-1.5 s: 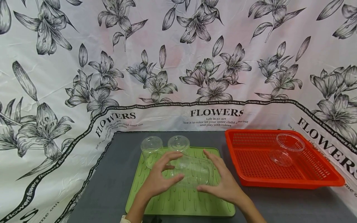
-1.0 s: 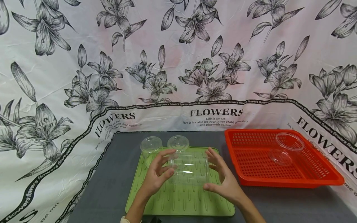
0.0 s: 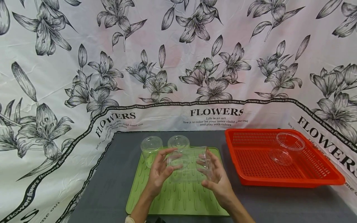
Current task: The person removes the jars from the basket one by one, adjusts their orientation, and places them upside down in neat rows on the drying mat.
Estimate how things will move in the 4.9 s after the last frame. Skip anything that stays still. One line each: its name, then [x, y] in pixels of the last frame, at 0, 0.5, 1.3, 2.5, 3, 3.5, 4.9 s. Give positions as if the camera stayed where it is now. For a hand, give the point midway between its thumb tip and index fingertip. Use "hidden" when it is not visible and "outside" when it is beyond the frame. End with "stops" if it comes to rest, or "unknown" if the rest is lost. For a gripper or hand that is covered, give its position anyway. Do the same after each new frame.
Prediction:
clear plastic jar: [189, 165] [191, 164] [202, 158] [209, 152] [205, 152] stops
left hand: [176, 156] [178, 156] [168, 159] [146, 170] [147, 173] stops
right hand: [206, 162] [208, 159] [213, 155] [214, 145] [212, 145] [210, 145] [219, 134]

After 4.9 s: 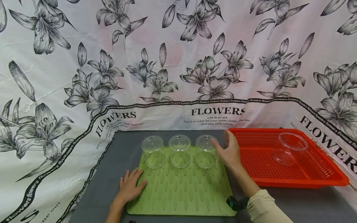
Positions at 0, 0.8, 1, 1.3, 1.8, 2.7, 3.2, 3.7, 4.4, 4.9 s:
clear plastic jar: [289, 149] [289, 149] [289, 149] [289, 149] [289, 149] [288, 149] [288, 149] [286, 146] [275, 141] [266, 137]
right hand: [221, 134] [249, 127] [259, 128] [274, 129] [295, 134] [299, 142] [297, 141] [294, 137] [284, 130] [273, 126]

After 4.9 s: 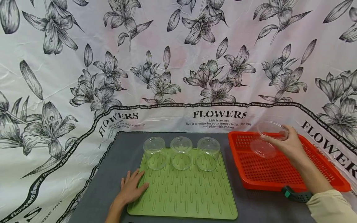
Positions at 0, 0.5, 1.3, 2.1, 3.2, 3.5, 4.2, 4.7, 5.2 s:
clear plastic jar: [268, 140] [260, 137] [241, 142] [220, 154] [204, 170] [203, 172] [201, 169] stops
right hand: [275, 129] [265, 128] [245, 132] [223, 145] [204, 165] [203, 166] [208, 169] stops

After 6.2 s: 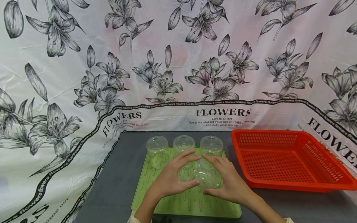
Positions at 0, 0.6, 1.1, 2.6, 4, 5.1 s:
clear plastic jar: [201, 171] [202, 169] [197, 163] [201, 163] [199, 169] [214, 174]
left hand: [203, 169] [195, 165] [185, 160] [188, 160] [195, 168] [173, 171]
right hand: [205, 172] [211, 167] [216, 161] [212, 160] [206, 165] [219, 167]

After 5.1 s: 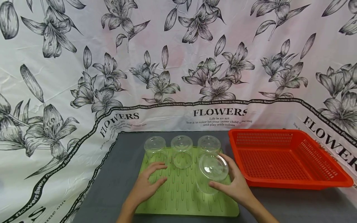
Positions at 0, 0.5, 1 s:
left hand: [171, 171] [153, 169] unknown

